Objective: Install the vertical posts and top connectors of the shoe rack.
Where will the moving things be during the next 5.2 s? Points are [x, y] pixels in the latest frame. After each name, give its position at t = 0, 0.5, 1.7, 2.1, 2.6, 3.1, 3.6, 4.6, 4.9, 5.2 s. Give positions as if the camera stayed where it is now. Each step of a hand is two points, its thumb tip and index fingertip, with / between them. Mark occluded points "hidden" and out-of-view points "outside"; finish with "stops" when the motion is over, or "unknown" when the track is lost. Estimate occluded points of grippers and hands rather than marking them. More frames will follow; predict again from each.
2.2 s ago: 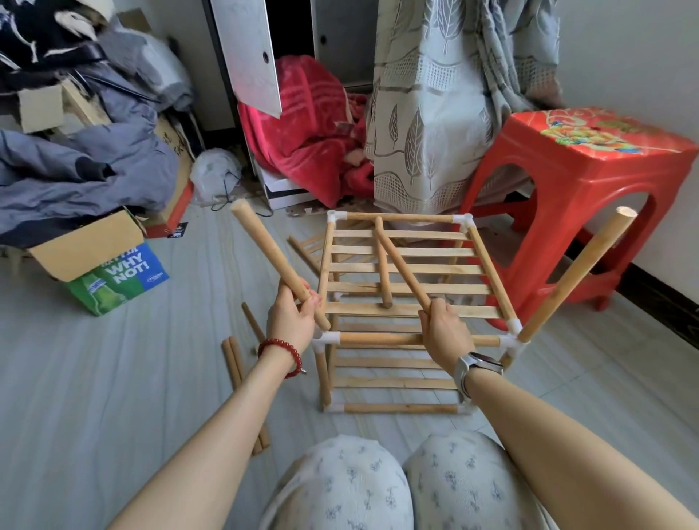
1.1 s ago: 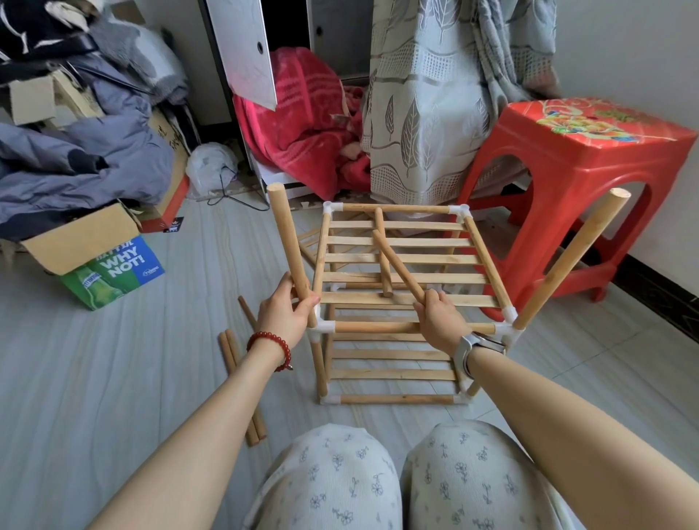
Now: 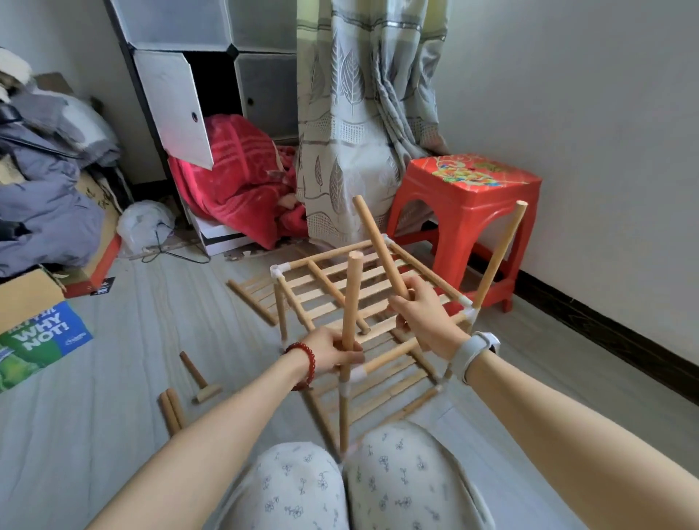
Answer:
wooden slatted shoe rack: [366, 322] [408, 319] [375, 313] [327, 325] [327, 313] [322, 321] [322, 321] [328, 311] [368, 316] [373, 314]
wooden post: [351, 311] [487, 329] [498, 311] [450, 274] [440, 247] [435, 246] [435, 246] [442, 236] [474, 218] [485, 212]
wooden post: [382, 249] [509, 206] [322, 306] [295, 330] [318, 300] [313, 256] [290, 288] [348, 303] [461, 295] [468, 289]
wooden post: [334, 293] [334, 293] [331, 334] [329, 350] [337, 332] [233, 275] [216, 278] [141, 295] [252, 262] [293, 248]
left hand: [365, 357]/[363, 351] [477, 372]/[462, 366] [310, 319]/[306, 320] [288, 364]/[280, 357] [308, 340]/[303, 351] [227, 325]/[243, 331] [216, 341]/[222, 334] [232, 341]/[222, 328] [293, 344]/[294, 322] [328, 331]/[329, 312]
right hand: [392, 300]/[392, 293] [509, 263]/[507, 261] [354, 330]/[358, 333] [343, 341]/[336, 332] [356, 317]/[353, 316] [302, 280]/[302, 277] [285, 312]/[283, 309] [335, 341]/[335, 338] [439, 309]/[446, 305] [455, 289]/[452, 309]

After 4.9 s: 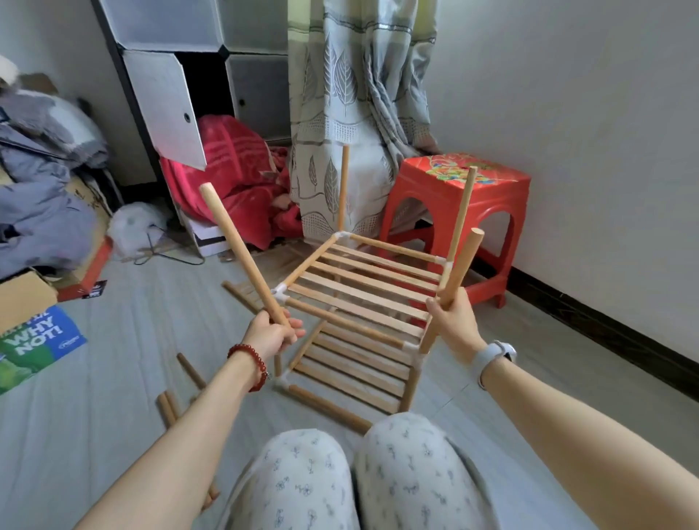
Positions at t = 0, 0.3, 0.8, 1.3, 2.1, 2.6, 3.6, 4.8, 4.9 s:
wooden slatted shoe rack: [360, 311] [363, 311] [352, 323] [355, 334] [359, 332] [352, 331] [306, 315] [226, 324] [226, 324]
wooden post: [461, 213] [468, 208] [434, 209] [427, 209] [322, 178] stops
wooden post: [451, 286] [456, 282] [463, 296] [476, 294] [377, 243] stops
wooden post: [247, 260] [302, 240] [341, 250] [288, 245] [203, 268] [198, 285] [159, 266] [274, 271] [274, 271]
left hand: [289, 340]/[290, 318] [324, 325]/[324, 307] [331, 336]/[337, 317] [294, 296]/[300, 300] [238, 318]/[234, 315] [239, 334]/[235, 327] [201, 324]/[194, 323] [428, 326]/[420, 317] [429, 325]/[421, 313]
right hand: [430, 301]/[437, 297] [445, 281]/[443, 300] [445, 303]/[451, 312] [423, 357]/[437, 371] [298, 359]/[287, 342] [292, 364]/[282, 348] [247, 347]/[240, 318] [458, 338]/[448, 331] [462, 335]/[454, 327]

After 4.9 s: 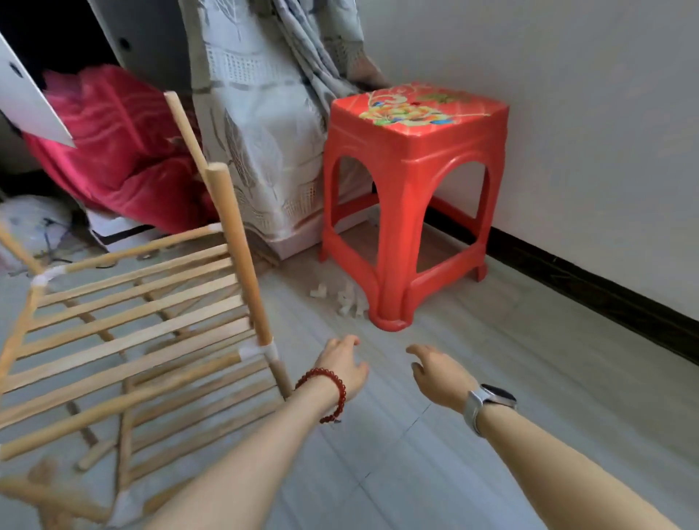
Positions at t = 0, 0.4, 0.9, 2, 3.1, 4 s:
white plastic corner connector: [318, 292] [318, 292] [318, 292] [341, 340] [292, 290] outside
white plastic corner connector: hidden hidden hidden [363, 349] [378, 278] outside
left hand: [364, 357]/[356, 336] [334, 323]/[321, 308] [314, 319]/[309, 296] [338, 343]/[336, 332] [291, 245]/[299, 255] outside
right hand: [415, 359]/[406, 344] [374, 333]/[364, 318] [349, 316]/[341, 297] [369, 370]/[366, 358] [378, 268]/[369, 258] outside

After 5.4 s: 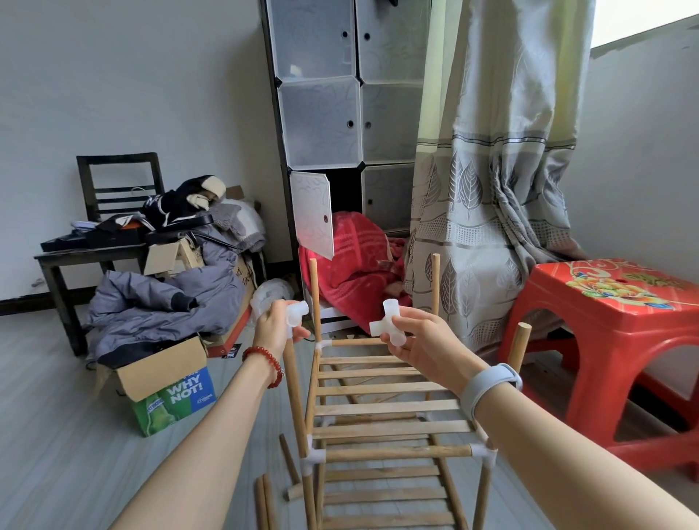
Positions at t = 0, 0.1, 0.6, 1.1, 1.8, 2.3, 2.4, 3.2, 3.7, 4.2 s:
white plastic corner connector: [295, 315] [294, 315] [309, 324] [315, 323] [318, 324] [323, 330] [324, 335] [328, 322] [334, 321] hidden
white plastic corner connector: [389, 323] [392, 323] [461, 304] [516, 306] [516, 311] [498, 313] [496, 318] [507, 317] [500, 311] [494, 326]
left hand: [286, 304]/[299, 304] [284, 306]/[300, 306] [293, 314]/[311, 314] [297, 314]/[313, 314] [299, 312]/[317, 312] [305, 320]/[323, 319] [304, 322]/[324, 321] [311, 308]/[332, 310] [316, 304]/[324, 299] [306, 316]/[308, 312]
right hand: [389, 319]/[378, 310] [393, 319]/[382, 310] [454, 309]/[456, 292] [507, 293]/[508, 292] [521, 302]/[509, 308] [506, 309]/[492, 309] [508, 309]/[495, 309] [508, 308]/[493, 305] [505, 305]/[501, 305] [515, 311]/[507, 312]

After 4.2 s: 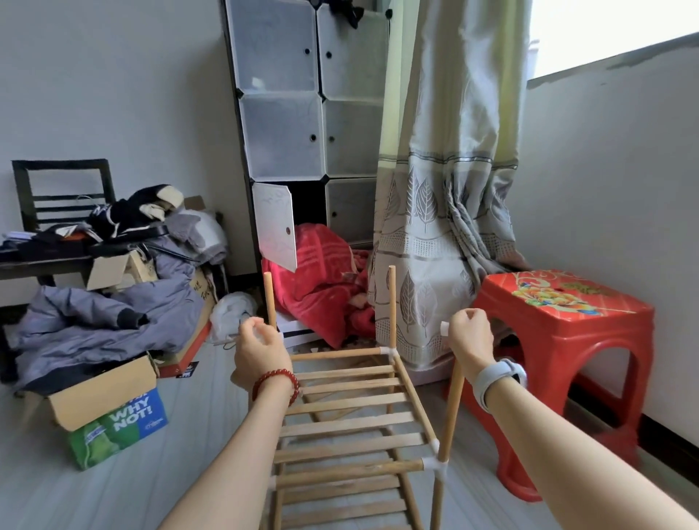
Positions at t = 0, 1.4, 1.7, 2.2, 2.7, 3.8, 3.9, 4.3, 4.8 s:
wooden slatted shoe rack: [352, 432] [352, 432] [352, 432] [350, 430] [370, 434] [472, 528] [462, 521] [468, 529] outside
wooden post: [392, 306] [392, 306] [392, 306] [399, 303] [380, 295] [384, 343] [379, 342] [367, 353] [376, 355]
wooden post: [452, 410] [452, 410] [452, 410] [462, 396] [489, 367] [548, 359] [541, 356] [520, 340] [528, 340]
wooden post: [254, 426] [254, 426] [254, 426] [260, 403] [357, 426] [661, 470] [655, 479] [662, 454] [661, 451]
white plastic corner connector: hidden hidden hidden [269, 338] [364, 348] [662, 387] [658, 388] [673, 373] [667, 366]
white plastic corner connector: [447, 329] hidden [453, 316] [475, 322] [501, 301] [552, 296] [545, 295] [523, 282] [524, 278]
white plastic corner connector: hidden hidden outside [368, 465] [430, 445] [478, 397] [444, 383] [443, 379] [415, 395]
white plastic corner connector: hidden hidden hidden hidden hidden [485, 440] [454, 425] [476, 409] [477, 426]
left hand: [256, 325]/[259, 322] outside [421, 528]/[425, 528] [276, 447]/[263, 443] [360, 473]/[355, 479] [368, 389]/[359, 358] [365, 406]/[374, 406] [409, 420]/[416, 432] [405, 424]/[415, 429]
right hand: [461, 315]/[455, 315] outside outside/[476, 521] [366, 465]/[359, 448] [426, 452]/[420, 436] [466, 388]/[455, 395] [435, 376]/[420, 375] [442, 362]/[416, 361] [419, 384]/[404, 394]

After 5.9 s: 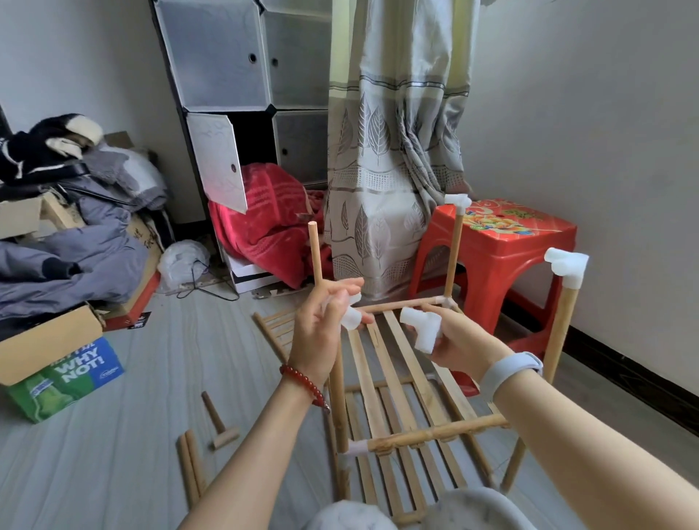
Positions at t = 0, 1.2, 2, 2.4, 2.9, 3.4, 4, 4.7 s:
wooden slatted shoe rack: [410, 404] [410, 404] [410, 404] [429, 397] [418, 403] [486, 413] [481, 421] [481, 421]
wooden post: [316, 254] [316, 254] [316, 254] [308, 263] [322, 280] [388, 343] [401, 402] [382, 358]
wooden post: [453, 255] [453, 255] [453, 255] [459, 262] [445, 259] [432, 253] [435, 237] [435, 237]
wooden post: [558, 333] [558, 333] [558, 333] [559, 356] [585, 329] [592, 294] stops
white plastic corner connector: [568, 264] [568, 264] [568, 264] [573, 268] [599, 252] [605, 231] [612, 229] [612, 229]
white plastic corner connector: [459, 201] [459, 201] [459, 201] [463, 204] [447, 204] [435, 208] [442, 205] [442, 205]
white plastic corner connector: [348, 311] [353, 310] [346, 314] [334, 308] [469, 333] [691, 347] outside outside
white plastic corner connector: [422, 326] [391, 266] [334, 259] [257, 310] [327, 307] [440, 307] [446, 297] [393, 276]
left hand: [349, 288]/[360, 293] [344, 298]/[350, 295] [343, 240]/[345, 235] [243, 292]/[253, 296] [317, 295]/[330, 298] [422, 285]/[443, 290] [439, 256]/[458, 281] [379, 310]/[388, 297]
right hand: [416, 308]/[413, 309] [406, 268]/[403, 255] [376, 248]/[373, 235] [308, 310]/[340, 290] [449, 345]/[466, 318] [680, 347]/outside [462, 279]/[449, 285] [399, 272]/[394, 264]

